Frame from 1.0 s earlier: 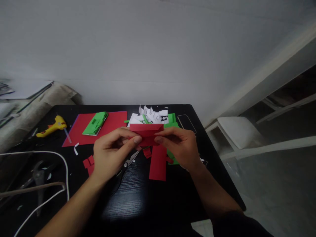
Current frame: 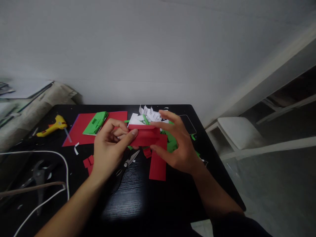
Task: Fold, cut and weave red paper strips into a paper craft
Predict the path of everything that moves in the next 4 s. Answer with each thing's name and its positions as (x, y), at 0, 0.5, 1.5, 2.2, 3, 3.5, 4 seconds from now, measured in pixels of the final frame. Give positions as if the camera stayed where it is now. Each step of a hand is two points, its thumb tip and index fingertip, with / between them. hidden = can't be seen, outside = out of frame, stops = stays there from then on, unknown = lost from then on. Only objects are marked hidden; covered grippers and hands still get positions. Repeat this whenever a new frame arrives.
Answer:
folded red paper piece: (144, 136) (145, 133) (148, 138) (145, 140) (149, 140) (146, 144) (146, 148)
left hand: (137, 130)/(126, 132) (136, 136)/(136, 122) (137, 140)/(147, 141) (145, 140)/(146, 137) (143, 140)/(145, 134) (142, 143)/(147, 138) (145, 144)/(148, 141)
right hand: (152, 147)/(150, 126) (155, 136)/(154, 131) (155, 136)/(156, 130) (152, 139)/(152, 135) (154, 137)/(153, 134) (152, 141)/(150, 138) (153, 142)/(150, 141)

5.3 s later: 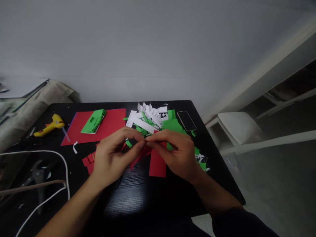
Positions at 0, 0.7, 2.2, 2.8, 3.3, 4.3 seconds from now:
folded red paper piece: (141, 149) (142, 145) (142, 149) (145, 145) (147, 145) (146, 141)
left hand: (142, 142)/(144, 141) (133, 134)/(132, 134) (141, 138)/(142, 137) (144, 140)/(146, 136) (144, 140)/(146, 140) (142, 139)/(142, 138)
right hand: (148, 143)/(144, 142) (151, 140)/(152, 136) (145, 145)/(149, 141) (147, 141)/(148, 134) (147, 138)/(151, 138) (153, 135)/(155, 135)

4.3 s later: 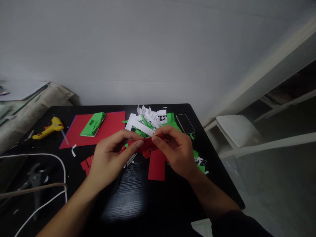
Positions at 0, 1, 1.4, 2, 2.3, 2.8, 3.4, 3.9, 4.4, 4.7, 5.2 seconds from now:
folded red paper piece: (146, 144) (143, 143) (145, 144) (146, 146) (145, 146) (139, 137) (145, 148) (147, 141) (148, 147) (148, 149) (148, 149)
left hand: (141, 142)/(142, 141) (137, 140)/(138, 139) (138, 142)/(139, 143) (142, 141)/(144, 144) (141, 142)/(140, 145) (133, 133)/(134, 137) (142, 138)/(142, 138) (144, 144)/(146, 139) (140, 144)/(145, 141) (140, 145)/(144, 142) (142, 146)/(144, 145)
right hand: (153, 138)/(154, 139) (151, 137)/(153, 137) (149, 138)/(152, 140) (147, 139)/(150, 141) (150, 138)/(152, 140) (149, 140)/(150, 127) (147, 141)/(150, 135) (148, 144)/(150, 136) (149, 140)/(148, 141) (147, 143)/(147, 143) (147, 143)/(147, 144)

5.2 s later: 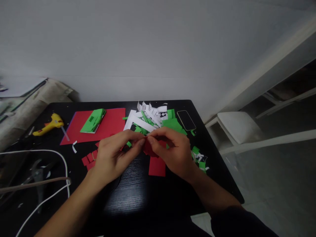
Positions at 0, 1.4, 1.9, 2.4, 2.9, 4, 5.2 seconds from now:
folded red paper piece: (148, 145) (146, 141) (144, 150) (135, 153) (138, 155) (146, 141) (144, 135)
left hand: (142, 142)/(145, 141) (140, 135)/(142, 134) (138, 132)/(135, 132) (140, 129)/(137, 130) (141, 130)/(137, 131) (141, 139)/(142, 132) (140, 132)/(138, 129)
right hand: (148, 139)/(148, 140) (147, 143)/(145, 137) (149, 144)/(145, 130) (144, 150)/(144, 130) (145, 143)/(139, 139) (146, 137)/(148, 132) (149, 134)/(145, 132)

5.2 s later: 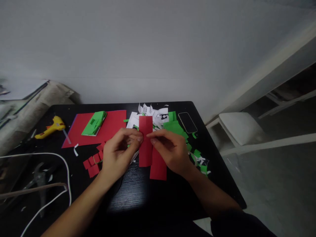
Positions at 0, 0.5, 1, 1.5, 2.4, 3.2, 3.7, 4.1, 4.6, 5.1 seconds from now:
folded red paper piece: (146, 141) (146, 135) (146, 135) (146, 134) (146, 147) (148, 153) (145, 152) (146, 150) stops
left hand: (141, 138)/(140, 135) (145, 142)/(144, 132) (143, 142)/(143, 133) (142, 141)/(146, 137) (144, 141)/(145, 139) (147, 142)/(146, 141) (145, 140)/(144, 142) (145, 141)/(143, 139) (142, 137)/(143, 138) (142, 138)/(142, 137)
right hand: (151, 140)/(147, 138) (148, 144)/(147, 134) (148, 143)/(148, 135) (149, 142)/(147, 138) (148, 142)/(148, 139) (149, 141)/(150, 142) (150, 140)/(151, 142) (152, 137)/(152, 140) stops

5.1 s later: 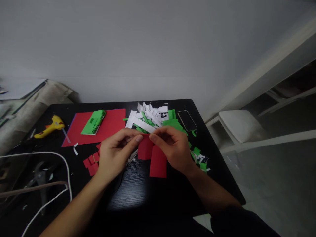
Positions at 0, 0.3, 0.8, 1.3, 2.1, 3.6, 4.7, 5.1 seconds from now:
folded red paper piece: (145, 147) (146, 142) (143, 147) (142, 148) (143, 153) (142, 153) (143, 144) (145, 144)
left hand: (141, 136)/(140, 135) (140, 140)/(142, 126) (141, 141)/(144, 136) (141, 141)/(142, 137) (141, 142)/(143, 141) (141, 142)/(144, 140) (142, 141)/(144, 134) (142, 141)/(145, 142)
right hand: (149, 137)/(152, 137) (151, 132)/(153, 129) (148, 136)/(148, 135) (149, 139)/(149, 136) (146, 142)/(146, 138) (145, 142)/(145, 140) (151, 137)/(150, 139) (149, 139)/(149, 140)

